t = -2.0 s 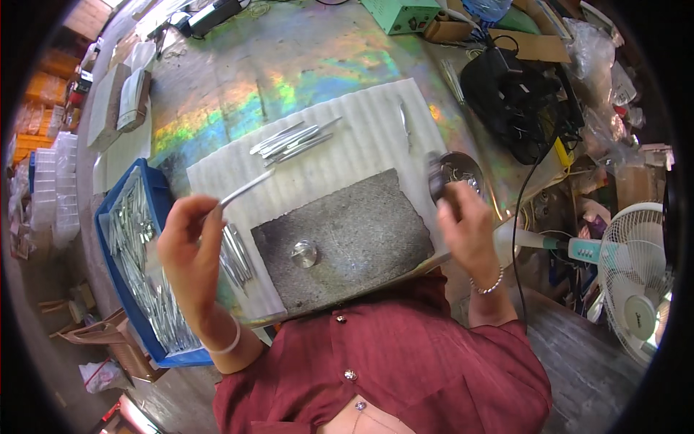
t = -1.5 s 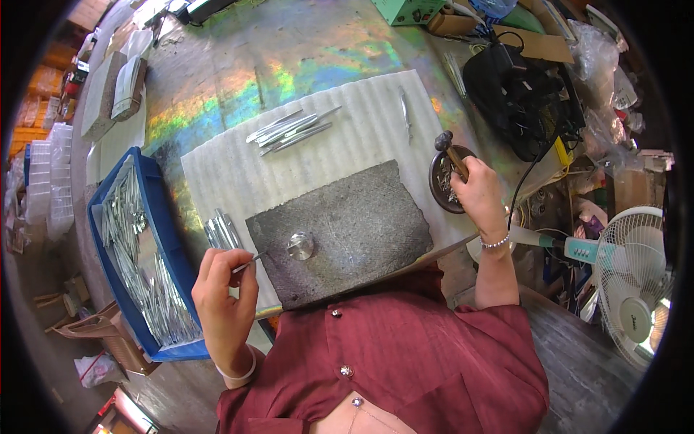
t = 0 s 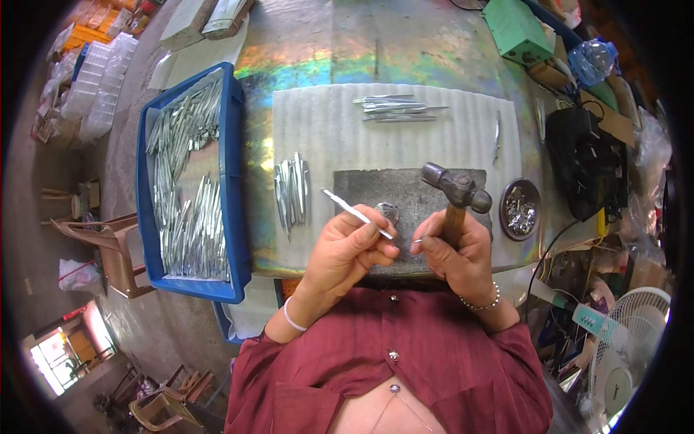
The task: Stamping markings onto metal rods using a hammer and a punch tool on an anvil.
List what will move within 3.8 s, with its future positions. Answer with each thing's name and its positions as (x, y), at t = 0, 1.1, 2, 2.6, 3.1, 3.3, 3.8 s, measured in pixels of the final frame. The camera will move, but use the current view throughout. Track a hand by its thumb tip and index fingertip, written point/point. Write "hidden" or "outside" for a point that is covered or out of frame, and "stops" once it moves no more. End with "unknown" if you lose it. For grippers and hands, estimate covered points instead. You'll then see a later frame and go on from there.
ball-peen hammer with wooden handle: (455, 212) (416, 214) (428, 214) (428, 215) (415, 263) (388, 269) (452, 253)
slim silver metal rod: (357, 214) (335, 217) (349, 219) (351, 221) (370, 226) (377, 227) (397, 232)
tiny metal insert: (418, 241) (379, 229) (385, 222) (385, 223) hidden hidden hidden
left hand: (366, 224)/(379, 220) (342, 219)/(351, 216) (374, 224)/(376, 220) (375, 222)/(377, 221) (384, 240)/(389, 229) (391, 242)/(393, 226) (384, 233)/(387, 227)
right hand: (424, 237)/(428, 237) (395, 239)/(408, 213) (413, 238)/(416, 221) (414, 237)/(417, 218) (403, 270)/(402, 247) (401, 265)/(392, 252) (467, 276)/(465, 237)

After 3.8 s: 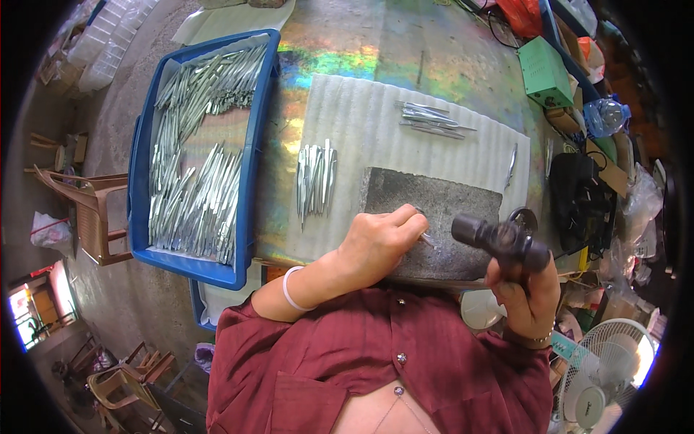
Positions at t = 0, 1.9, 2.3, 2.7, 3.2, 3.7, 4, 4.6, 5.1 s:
ball-peen hammer with wooden handle: (510, 258) (467, 211) stops
slim silver metal rod: (424, 237) (380, 176) (378, 200) (427, 214) (432, 227) (443, 233) (432, 252) (442, 267) (458, 276)
silver metal rod tool with pointed tip: (511, 166) (511, 166) (511, 157) (495, 221) (452, 223) (454, 231) (439, 244) (447, 262) (462, 272)
left hand: (410, 236)/(416, 230) (406, 193)/(413, 191) (403, 217)/(406, 196) (425, 226)/(437, 206) (422, 240)/(424, 228) (430, 249)/(431, 238) (437, 250)/(429, 250) (458, 244)/(447, 246) (475, 249)/(462, 262)
right hand: (497, 283)/(504, 248) (472, 242)/(477, 213) (513, 160)/(519, 148) (501, 214)/(492, 207) (440, 231)/(441, 218) (441, 239)/(448, 224) (448, 226)/(451, 234) (466, 213)/(467, 230) (486, 229)/(482, 240)

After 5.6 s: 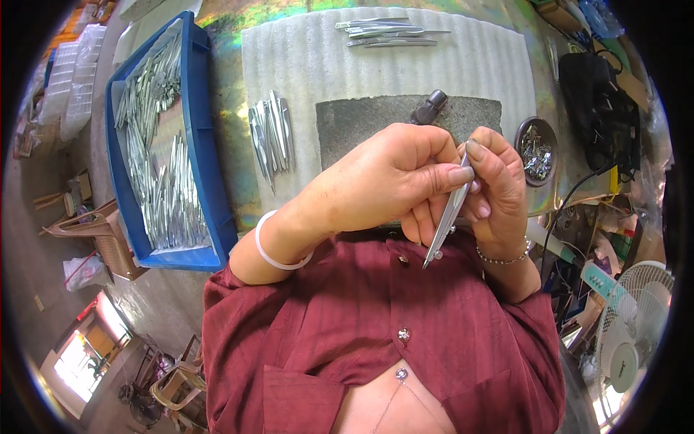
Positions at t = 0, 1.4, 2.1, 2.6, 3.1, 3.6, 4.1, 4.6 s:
slim silver metal rod: (448, 212) (449, 233) (446, 217) (446, 213) (368, 138) (407, 166) (380, 219) (381, 199)
silver metal rod tool with pointed tip: (455, 204) (456, 227) (453, 211) (453, 208) (517, 81) (500, 69) stops
left hand: (466, 169)/(453, 189) (467, 202)/(455, 217) (469, 177)/(455, 195) (471, 183)/(453, 195) (376, 133)/(367, 119) (357, 165)/(357, 164) (381, 236)/(381, 234) (383, 219)/(387, 216)
right hand: (477, 142)/(478, 164) (488, 172)/(481, 182) (487, 159)/(476, 169) (487, 159)/(479, 168) (514, 40)/(516, 52) (403, 190)/(397, 159) (380, 193)/(379, 188) (377, 171)/(377, 172)

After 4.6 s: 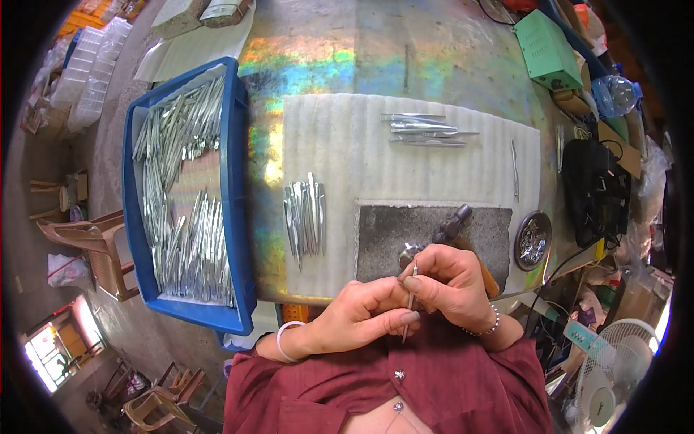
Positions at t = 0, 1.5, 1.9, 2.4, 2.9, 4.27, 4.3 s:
slim silver metal rod: (411, 301) (414, 296) (409, 297) (398, 311) (350, 287) hidden hidden
left hand: (410, 316)/(412, 312) (422, 313)/(398, 309) (413, 311)/(409, 308) (400, 320)/(403, 319) (336, 293)/(340, 277) (402, 116)/(392, 111) (402, 118)/(391, 113)
right hand: (413, 281)/(411, 280) (423, 267)/(410, 270) (409, 274)/(406, 271) (396, 286)/(403, 288) (394, 294)/(396, 286) (474, 272)/(480, 247) (474, 272)/(479, 249)

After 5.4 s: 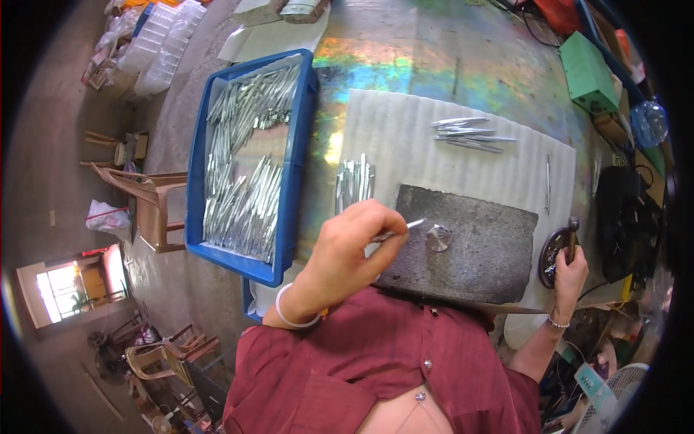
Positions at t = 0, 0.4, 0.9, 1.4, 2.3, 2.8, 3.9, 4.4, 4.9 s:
ball-peen hammer with wooden handle: (571, 243) (586, 251) (590, 254) (533, 244) (493, 257) (469, 246) (480, 248) (480, 249) (427, 294)
slim silver metal rod: (397, 231) (419, 246) (398, 230) (426, 224) (417, 235) (382, 216) (400, 234) (414, 254) (439, 261)
tiny metal insert: hidden hidden (565, 262) (539, 266) (451, 274) (416, 244) (433, 244) hidden hidden
left hand: (398, 238)/(399, 230) (418, 250)/(422, 241) (409, 239)/(415, 232) (435, 247)/(445, 242) (438, 266)/(443, 257) (395, 228)/(402, 225) (427, 241)/(430, 239) (422, 245)/(434, 240) (438, 262)/(443, 245)
right hand: (564, 250)/(568, 252) (573, 258)/(577, 251) (574, 254)/(574, 254) (510, 266)/(508, 260) (456, 283)/(462, 270) (447, 265)/(457, 238) (465, 261)/(473, 245) (463, 262)/(472, 243) (434, 282)/(440, 269)

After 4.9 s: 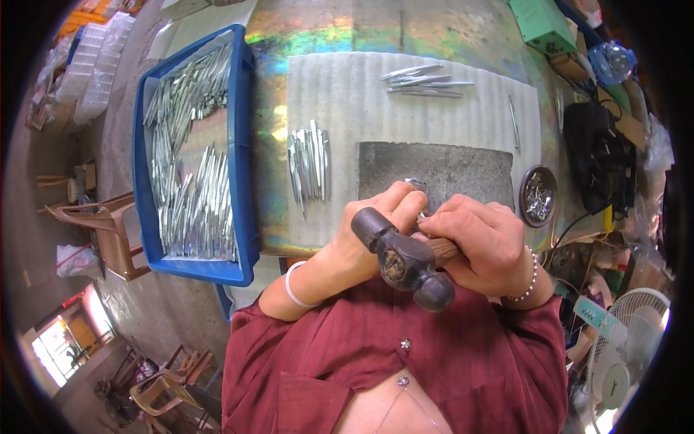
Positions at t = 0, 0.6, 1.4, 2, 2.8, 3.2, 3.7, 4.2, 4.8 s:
ball-peen hammer with wooden handle: (425, 256) (502, 278) (595, 409) (476, 182) (455, 168) stops
slim silver metal rod: (422, 218) (429, 214) (432, 214) (359, 157) (375, 169) (435, 193) (441, 199) (441, 200) (419, 236)
silver metal rod tool with pointed tip: (514, 123) (514, 123) (514, 123) (514, 123) (520, 102) (451, 209) (455, 194) (453, 195) (426, 229)
left hand: (419, 220)/(421, 201) (404, 210)/(419, 204) (408, 210)/(417, 204) (377, 165)/(395, 173) (392, 187)/(403, 179) (423, 210)/(437, 192) (431, 217)/(436, 200) (432, 220)/(438, 206) (430, 211)/(427, 216)
right hand: (423, 243)/(428, 226) (501, 280)/(508, 243) (539, 333)/(555, 307) (489, 213)/(489, 176) (518, 109)/(520, 96) (462, 197)/(452, 184) (442, 207)/(446, 189) (440, 206)/(447, 194) (439, 190)/(447, 199)

